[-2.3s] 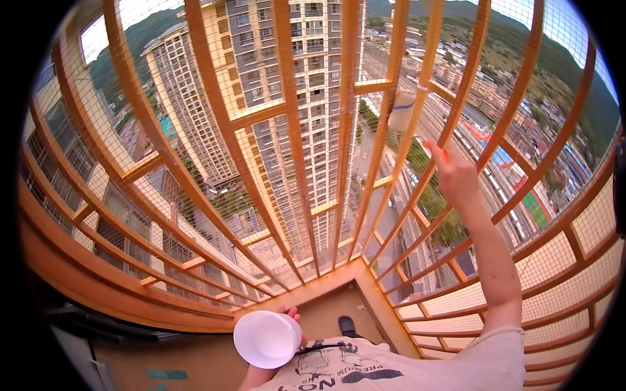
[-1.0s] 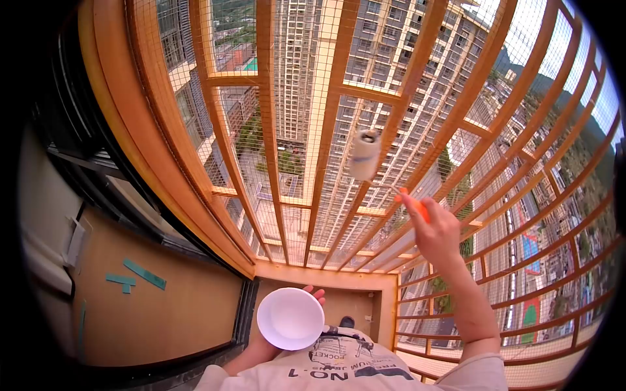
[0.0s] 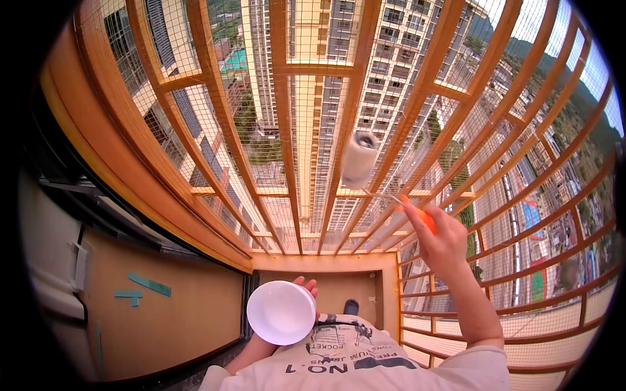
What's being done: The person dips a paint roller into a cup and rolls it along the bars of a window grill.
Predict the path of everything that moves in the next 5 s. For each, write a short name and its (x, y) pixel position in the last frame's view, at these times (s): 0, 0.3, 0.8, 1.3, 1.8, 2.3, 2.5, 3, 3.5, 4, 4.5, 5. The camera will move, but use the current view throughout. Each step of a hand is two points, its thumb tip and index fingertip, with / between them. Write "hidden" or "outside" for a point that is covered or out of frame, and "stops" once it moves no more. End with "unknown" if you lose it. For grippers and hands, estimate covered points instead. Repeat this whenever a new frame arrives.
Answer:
small paint roller with orange handle: (359, 163) (363, 178) (261, 193) (310, 182) (245, 180) (252, 176) (260, 178) (264, 175) (252, 157) (218, 87) (310, 186) (314, 212)
white plastic cup: (282, 313) (287, 311) (265, 321) (263, 319) (259, 316) (238, 320) (236, 321) (232, 320) (229, 319) (223, 321) (229, 321) (235, 326)
left hand: (274, 286)/(300, 279) (279, 284)/(306, 277) (251, 294)/(279, 285) (251, 292)/(276, 282) (250, 290)/(275, 282) (229, 297)/(252, 288) (226, 296)/(249, 287) unknown
right hand: (422, 226)/(407, 204) (419, 227)/(405, 208) (316, 214)/(298, 200) (363, 220)/(346, 203) (301, 217)/(287, 200) (291, 222)/(287, 203) (293, 223)/(291, 206) (292, 227)/(290, 209) (263, 234)/(265, 207) (223, 185)/(234, 150) (298, 244)/(305, 227) (304, 245)/(308, 239)

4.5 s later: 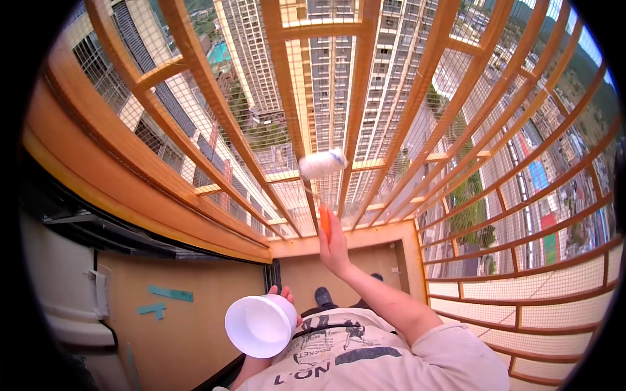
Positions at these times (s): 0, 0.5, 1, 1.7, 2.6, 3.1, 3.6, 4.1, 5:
small paint roller with orange handle: (323, 166) (328, 192) (330, 202) (301, 220) (307, 243) (300, 229) (284, 241) (293, 247) (240, 220)
white plastic cup: (260, 326) (267, 330) (264, 319) (259, 345) (298, 328) (283, 341) (282, 348) (288, 336) (258, 355)
left hand: (250, 301)/(271, 288) (254, 306)/(273, 292) (244, 294)/(268, 278) (235, 336)/(245, 315) (290, 333)/(288, 321) (272, 342)/(270, 326) (272, 350)/(273, 335) (281, 343)/(281, 330) (237, 354)/(242, 334)
right hand: (319, 231)/(324, 211) (323, 228)/(326, 221) (346, 234)/(340, 241) (310, 221)/(309, 226) (310, 244)/(310, 247) (314, 226)/(313, 232) (292, 240)/(291, 244) (298, 246)/(297, 249) (261, 222)/(261, 230)

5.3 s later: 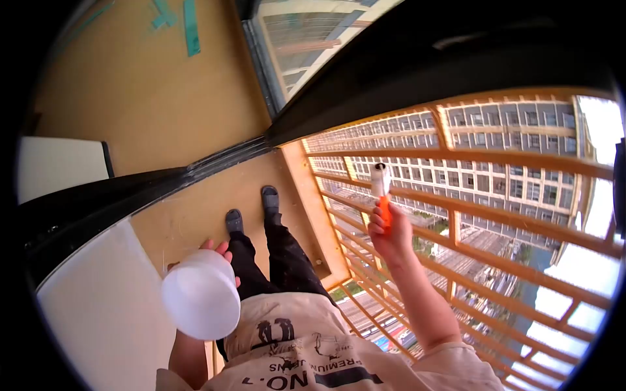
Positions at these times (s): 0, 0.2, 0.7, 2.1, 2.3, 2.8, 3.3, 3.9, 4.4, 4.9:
small paint roller with orange handle: (380, 183) (333, 159) (297, 153) (342, 181) (383, 213) (458, 208) (535, 135) (436, 180) (477, 138) (441, 130)
white plastic cup: (202, 294) (201, 283) (214, 238) (191, 263) (182, 281) (176, 327) (172, 333) (172, 331) (196, 334) (196, 327)
left hand: (173, 262)/(206, 241) (173, 255)/(204, 236) (192, 231)/(211, 220) (167, 232)/(197, 219) (155, 243)/(193, 230) (146, 297)/(197, 269) (153, 304)/(184, 282) (152, 300)/(183, 277) (177, 303)/(219, 275) (183, 295)/(217, 267)
right hand: (388, 202)/(380, 203) (338, 169)/(332, 171) (299, 159)/(295, 160) (354, 201)/(346, 201) (388, 248)/(379, 245) (419, 267)/(407, 267) (483, 187)/(463, 180) (423, 245)/(426, 237) (473, 217)/(473, 209) (440, 211)/(444, 203)

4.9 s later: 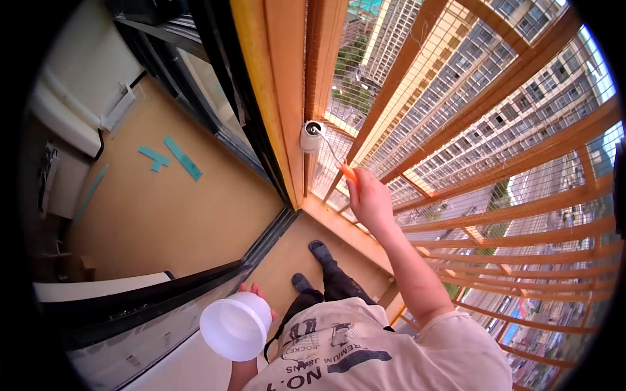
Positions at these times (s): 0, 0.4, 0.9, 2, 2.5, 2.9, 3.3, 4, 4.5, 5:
small paint roller with orange handle: (312, 138) (330, 153) (319, 166) (312, 184) (321, 190) (319, 192) (315, 210) (309, 197) (312, 199) (315, 196)
white plastic cup: (236, 326) (239, 326) (247, 324) (264, 303) (263, 303) (270, 291) (272, 281) (267, 287) (273, 293) (261, 324)
left hand: (223, 304)/(239, 285) (224, 306)/(242, 285) (223, 304)/(247, 284) (242, 296)/(259, 283) (245, 296)/(259, 282) (254, 291)/(267, 281) (260, 282)/(270, 275) (254, 285)/(266, 275) (258, 292)/(271, 281) (239, 308)/(260, 292)
right hand: (358, 183)/(361, 175) (363, 193)/(366, 186) (348, 202)/(351, 193) (329, 207)/(330, 205) (330, 217)/(328, 222) (317, 213)/(315, 217) (315, 222)/(312, 227) (314, 211)/(311, 216) (320, 213)/(324, 214) (329, 228)/(332, 223)

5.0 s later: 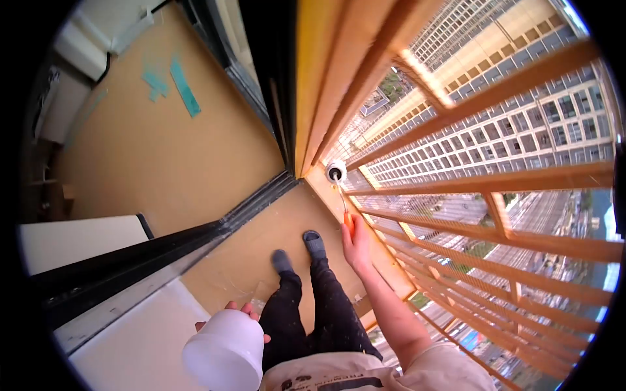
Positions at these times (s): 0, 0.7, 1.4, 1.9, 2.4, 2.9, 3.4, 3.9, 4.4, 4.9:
small paint roller with orange handle: (336, 173) (343, 151) hidden (520, 76) (554, 216) hidden hidden hidden (488, 337) (424, 315)
white plastic cup: (225, 350) (244, 382) outside outside (245, 359) (251, 326) (263, 341) outside outside outside
left hand: (195, 320)/(229, 303) (203, 351)/(246, 325) (187, 371)/(220, 344) (180, 375)/(215, 346) (234, 324)/(281, 304) (279, 295)/(331, 301) (289, 327)/(337, 334) outside outside (371, 364)/(380, 361)
right hand: (344, 222)/(350, 216) (375, 185)/(375, 182) unknown

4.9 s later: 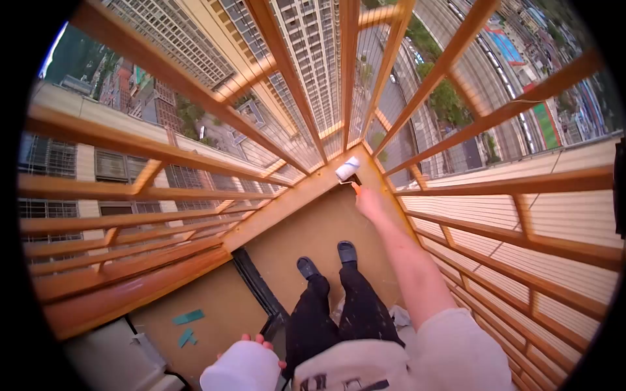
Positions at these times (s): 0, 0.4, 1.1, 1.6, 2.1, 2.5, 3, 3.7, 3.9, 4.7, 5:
small paint roller with orange handle: (347, 170) (338, 165) (339, 128) (352, 112) (352, 155) (352, 140) (362, 90) hidden hidden (376, 16) (374, 105)
white plastic cup: (242, 369) (276, 295) (247, 338) (227, 338) (271, 260) (279, 263) (206, 335) (186, 338) (186, 335) (184, 347) (197, 357)
left hand: (221, 342)/(241, 328) (253, 283)/(269, 274) (231, 312)/(255, 301) (204, 300)/(245, 293) (247, 245)/(271, 243) (256, 247)/(281, 245) (181, 302)/(222, 290) (171, 315)/(191, 306) (173, 314)/(192, 304) (163, 315)/(190, 301) (170, 328)/(201, 303)
right hand: (358, 195)/(361, 191) (343, 179)/(345, 180) (345, 165)/(347, 156) (368, 176)/(372, 157) (357, 169)/(357, 171) (362, 158)/(362, 159) (383, 120)/(386, 124) unknown

